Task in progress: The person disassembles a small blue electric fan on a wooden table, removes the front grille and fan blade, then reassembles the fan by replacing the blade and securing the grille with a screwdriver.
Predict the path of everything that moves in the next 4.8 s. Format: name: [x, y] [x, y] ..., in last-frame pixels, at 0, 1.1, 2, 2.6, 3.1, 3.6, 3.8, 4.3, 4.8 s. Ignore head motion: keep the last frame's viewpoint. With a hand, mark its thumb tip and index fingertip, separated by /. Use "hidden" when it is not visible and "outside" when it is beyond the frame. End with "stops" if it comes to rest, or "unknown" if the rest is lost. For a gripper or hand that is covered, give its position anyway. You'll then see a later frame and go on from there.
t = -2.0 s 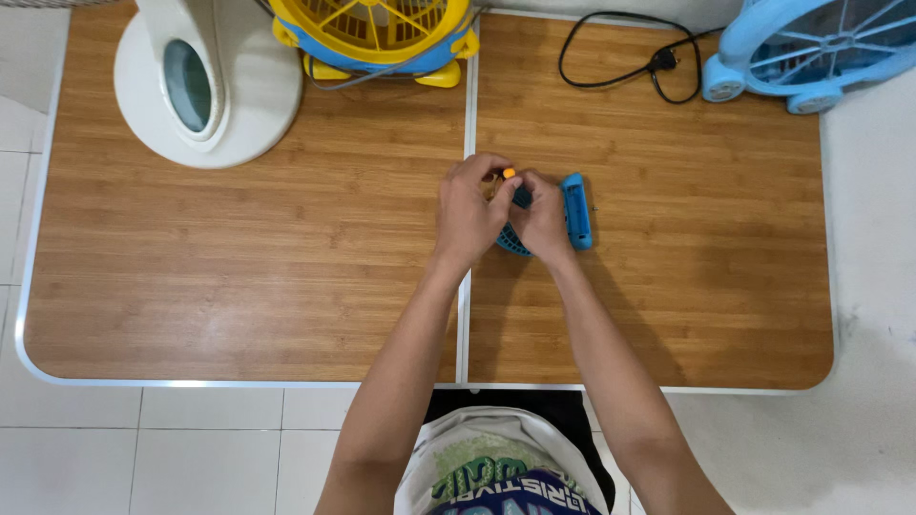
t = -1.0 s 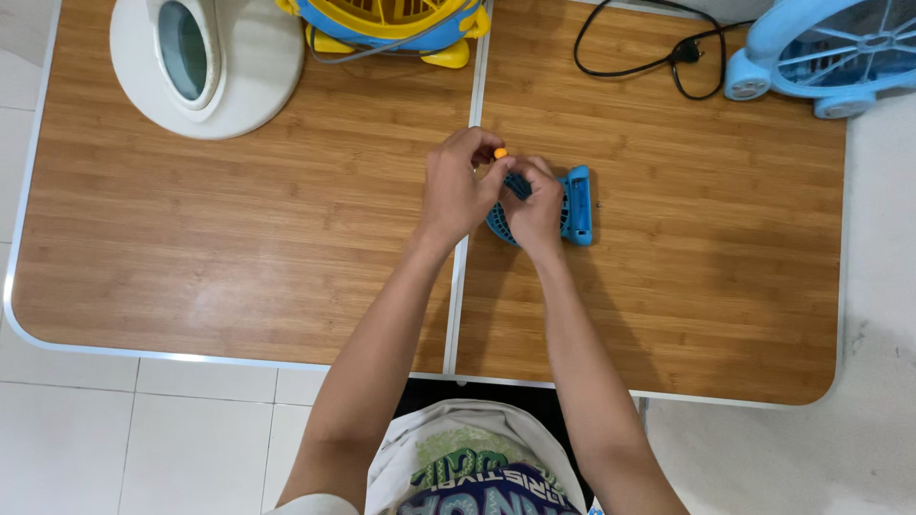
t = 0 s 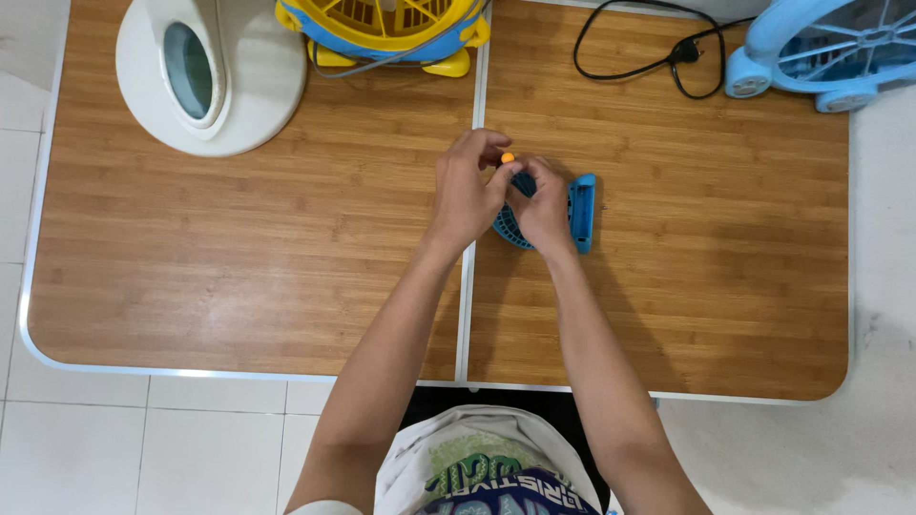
left hand: [516, 161]/[509, 139] [508, 161]/[520, 147] [521, 165]/[522, 155] [527, 166]/[516, 154] [525, 169]/[530, 155] [529, 159]/[509, 158] stops

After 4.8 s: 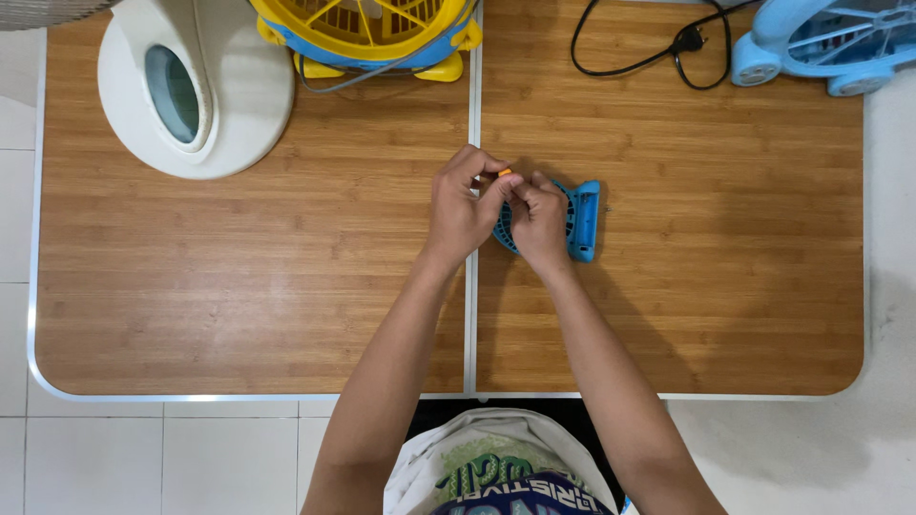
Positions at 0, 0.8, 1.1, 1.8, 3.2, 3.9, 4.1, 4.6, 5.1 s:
black screwdriver with orange cap: [504, 175] [507, 172] [506, 169] [502, 168] [509, 177] [509, 167] [558, 185] [563, 203] [568, 198]
small blue electric fan: [544, 219] [543, 218] [542, 218] [540, 220] [536, 214] [537, 195] stops
left hand: [519, 176]/[502, 169] [520, 178]/[509, 161] [510, 174]/[516, 155] [516, 167]/[500, 166] [513, 180]/[515, 169] [515, 174]/[524, 139] [560, 197]/[562, 172] [564, 213]/[566, 195] [570, 206]/[573, 186]
right hand: [509, 185]/[503, 184] [511, 191]/[501, 182] [502, 188]/[492, 179] [513, 189]/[499, 182] [502, 189]/[500, 192] [552, 183]/[555, 157] [610, 186]/[613, 165] [621, 208]/[621, 195] [623, 210]/[625, 195]

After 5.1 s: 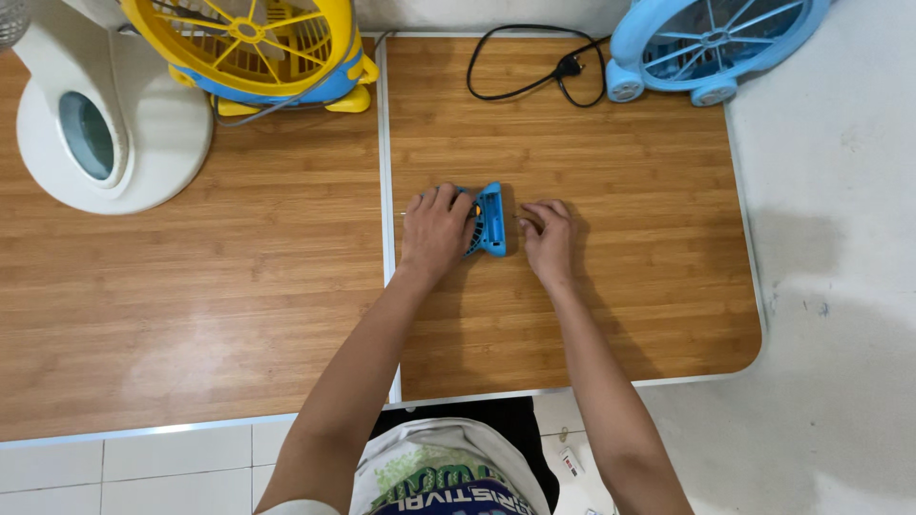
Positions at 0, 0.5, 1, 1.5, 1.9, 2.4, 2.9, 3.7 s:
black screwdriver with orange cap: [467, 212] [442, 211] [372, 225] [382, 247] [389, 244] [396, 246] [369, 221] [379, 218]
small blue electric fan: [469, 222] [469, 222] [469, 222] [457, 222] [454, 222] [451, 221] [451, 222] [457, 226]
left hand: [470, 219]/[468, 200] [449, 218]/[446, 204] [398, 223]/[395, 213] [382, 251]/[386, 239] [385, 254]/[382, 239] [387, 252]/[385, 240] [379, 237]/[372, 224] [382, 227]/[382, 193]
right hand: [524, 220]/[523, 206] [511, 207]/[510, 202] [410, 217]/[426, 206] [404, 255]/[403, 234] [407, 253]/[406, 234] [411, 250]/[406, 232] [404, 249]/[406, 233] [393, 237]/[387, 229]

